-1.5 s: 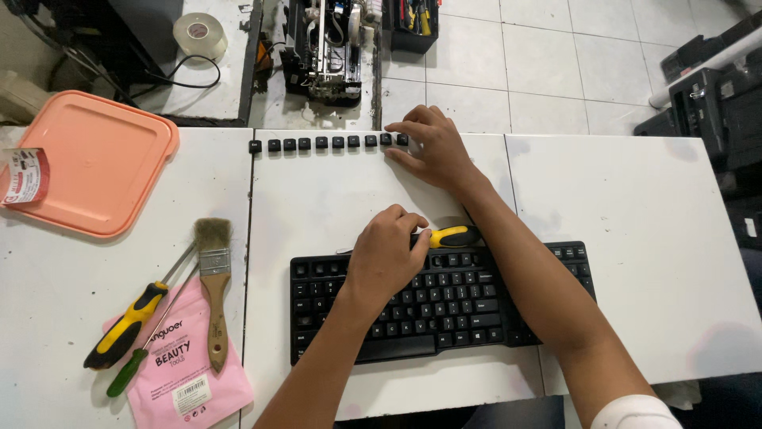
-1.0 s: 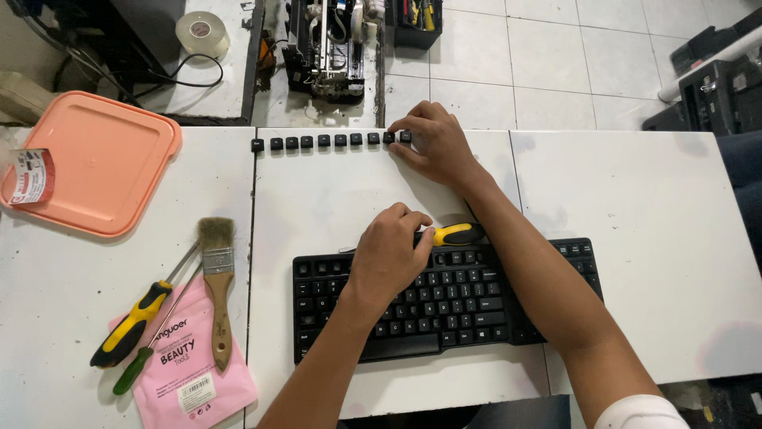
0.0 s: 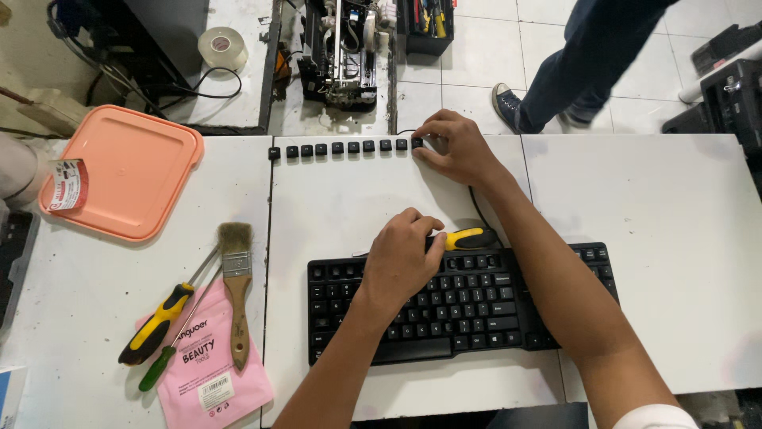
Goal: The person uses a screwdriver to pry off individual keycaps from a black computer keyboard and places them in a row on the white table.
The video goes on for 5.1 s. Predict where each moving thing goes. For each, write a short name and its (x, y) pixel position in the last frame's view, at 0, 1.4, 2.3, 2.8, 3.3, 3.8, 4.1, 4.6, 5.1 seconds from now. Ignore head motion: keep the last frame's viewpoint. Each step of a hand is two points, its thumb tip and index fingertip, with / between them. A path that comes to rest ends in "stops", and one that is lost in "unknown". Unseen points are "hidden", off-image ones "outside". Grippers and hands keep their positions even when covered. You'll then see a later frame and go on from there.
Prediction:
yellow and black flathead screwdriver: (444, 242) (444, 242) (452, 189) (440, 223) (453, 247) stops
black keycap: hidden hidden hidden hidden (463, 227) (462, 207) (441, 143) stops
left hand: (440, 233)/(438, 229) (440, 233)/(436, 230) (498, 295)/(481, 266) (484, 278)/(481, 274) (463, 231)/(441, 186) (457, 231)/(440, 183) (459, 237)/(457, 211) (460, 237)/(461, 217) (460, 235)/(460, 217)
right hand: (415, 151)/(414, 133) (429, 140)/(433, 115) (475, 213)/(479, 199) (468, 234)/(468, 215) (462, 242)/(455, 223) (462, 218)/(459, 202) (438, 150)/(441, 136) stops

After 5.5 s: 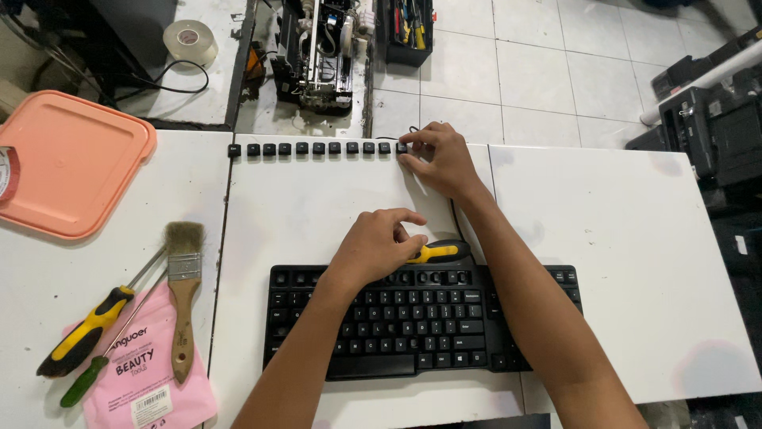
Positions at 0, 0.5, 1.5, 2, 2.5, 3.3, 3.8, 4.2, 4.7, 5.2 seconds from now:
yellow and black flathead screwdriver: (417, 254) (417, 254) (417, 253) (417, 248) (415, 248) (415, 248) (415, 260) (394, 249) stops
black keycap: hidden hidden hidden hidden hidden hidden (479, 269) (445, 230) (428, 229) (409, 224)
left hand: (422, 241)/(424, 223) (422, 239)/(423, 220) (431, 263)/(429, 245) (429, 253)/(423, 241) (430, 254)/(422, 241) (430, 253)/(421, 241) (434, 267)/(426, 252) (433, 250)/(432, 216) (385, 212)/(390, 193) (400, 240)/(399, 218)
right hand: (401, 157)/(400, 140) (401, 157)/(400, 139) (458, 290)/(451, 273) (460, 290)/(454, 279) (458, 295)/(456, 289) (469, 281)/(465, 275) (473, 279)/(471, 260) (444, 241)/(439, 222) (427, 238)/(423, 224) (409, 237)/(401, 219)

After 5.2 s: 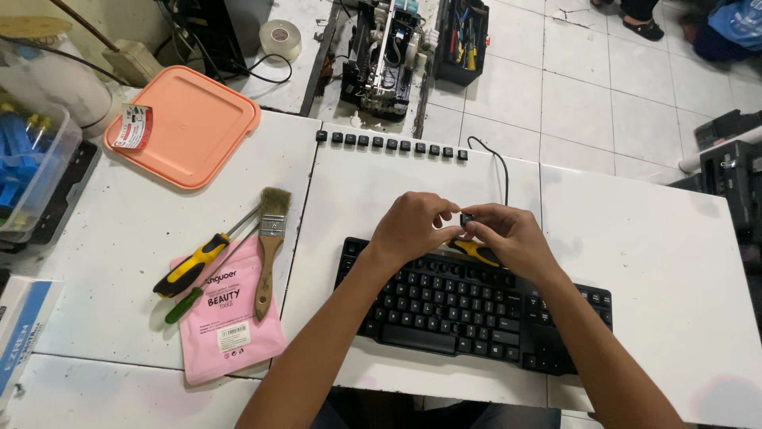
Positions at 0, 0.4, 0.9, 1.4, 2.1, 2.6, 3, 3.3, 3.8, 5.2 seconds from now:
black keycap: (466, 219) (447, 216) (384, 185) (324, 163) (325, 165) (325, 165) (319, 167) (313, 137) stops
black keycap: (321, 136) (321, 136) (321, 136) (321, 136) (306, 127) (296, 128) (296, 128) hidden hidden (291, 128)
left hand: (458, 230)/(459, 212) (443, 222)/(444, 202) (386, 195)/(392, 178) (326, 173)/(329, 154) (304, 133)/(307, 118) (288, 139)/(294, 106) (328, 178)/(329, 158) (318, 147)/(318, 131) (316, 148)/(315, 126) (292, 140)/(290, 126)
right hand: (467, 230)/(461, 213) (452, 219)/(444, 208) (438, 218)/(439, 200) (441, 217)/(441, 201) (441, 217)/(438, 204) stops

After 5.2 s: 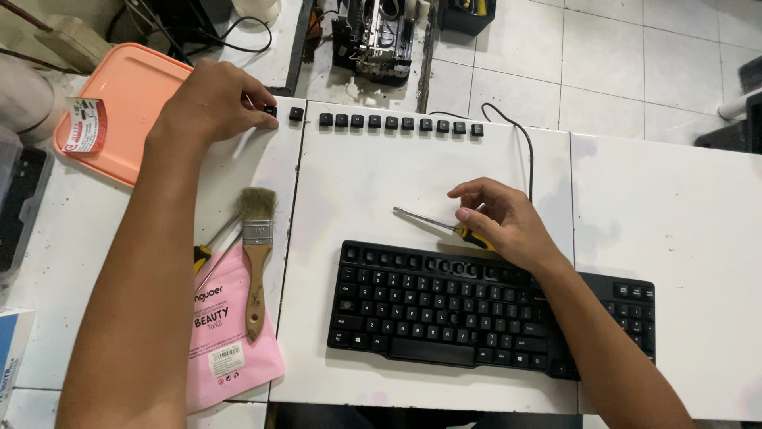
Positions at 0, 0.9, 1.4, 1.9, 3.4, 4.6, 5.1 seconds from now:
yellow and black flathead screwdriver: (460, 231) (460, 231) (478, 218) (466, 235) (467, 246) stops
left hand: (273, 125)/(270, 107) (535, 326)/(548, 283) (544, 361)/(536, 311) (364, 300)/(362, 288) (377, 238)/(382, 226) (359, 216)/(366, 208) (351, 208)/(358, 204)
right hand: (457, 212)/(449, 199) (519, 160)/(502, 167) (502, 243)/(491, 210) (474, 249)/(475, 229) (401, 250)/(401, 240) (331, 301)/(336, 290) (317, 302)/(337, 299)

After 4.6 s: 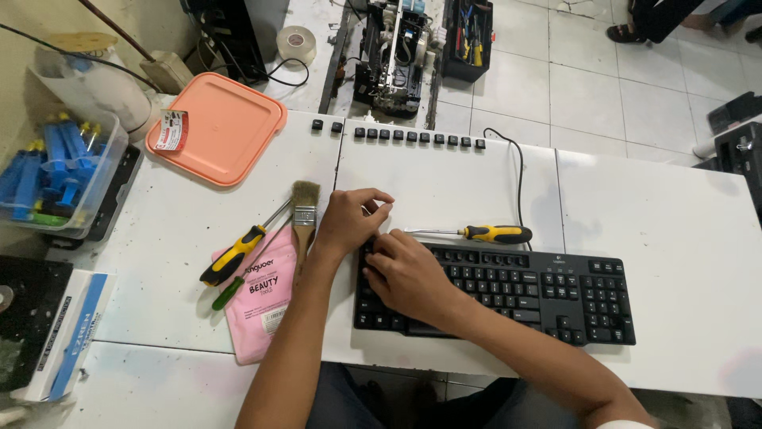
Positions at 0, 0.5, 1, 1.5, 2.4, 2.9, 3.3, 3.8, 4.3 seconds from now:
black keycap: hidden hidden (398, 228) (389, 228) (317, 147) stops
left hand: (387, 207)/(393, 201) (381, 200)/(387, 197) (385, 218)/(394, 206) (386, 240)/(391, 220) (315, 160)/(316, 142) (318, 156)/(317, 138) (319, 157)/(318, 136) (393, 270)/(388, 254) (396, 278)/(388, 276)
right hand: (365, 271)/(369, 264) (354, 271)/(371, 269) (401, 217)/(401, 225) (396, 224)/(407, 216) (393, 229)/(398, 222) (390, 232)/(394, 225) (390, 233)/(394, 225) (410, 219)/(413, 217) (405, 220)/(407, 218)

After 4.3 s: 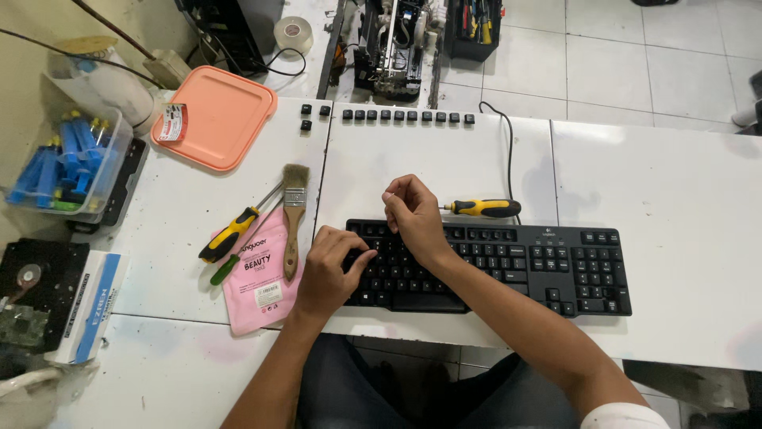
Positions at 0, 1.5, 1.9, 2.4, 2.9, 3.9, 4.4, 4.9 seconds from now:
black keycap: hidden (361, 200) (360, 199) (331, 140) (315, 126) stops
left hand: (376, 250)/(368, 248) (360, 212)/(361, 192) (361, 211)/(364, 190) (371, 205)/(371, 203) (375, 209)/(371, 206) (372, 204)/(372, 203) stops
right hand: (385, 194)/(387, 192) (369, 207)/(365, 192) (368, 208)/(365, 194) (339, 149)/(338, 135) (322, 132)/(321, 119) (372, 200)/(367, 188) (372, 252)/(369, 242) (369, 191)/(372, 186)

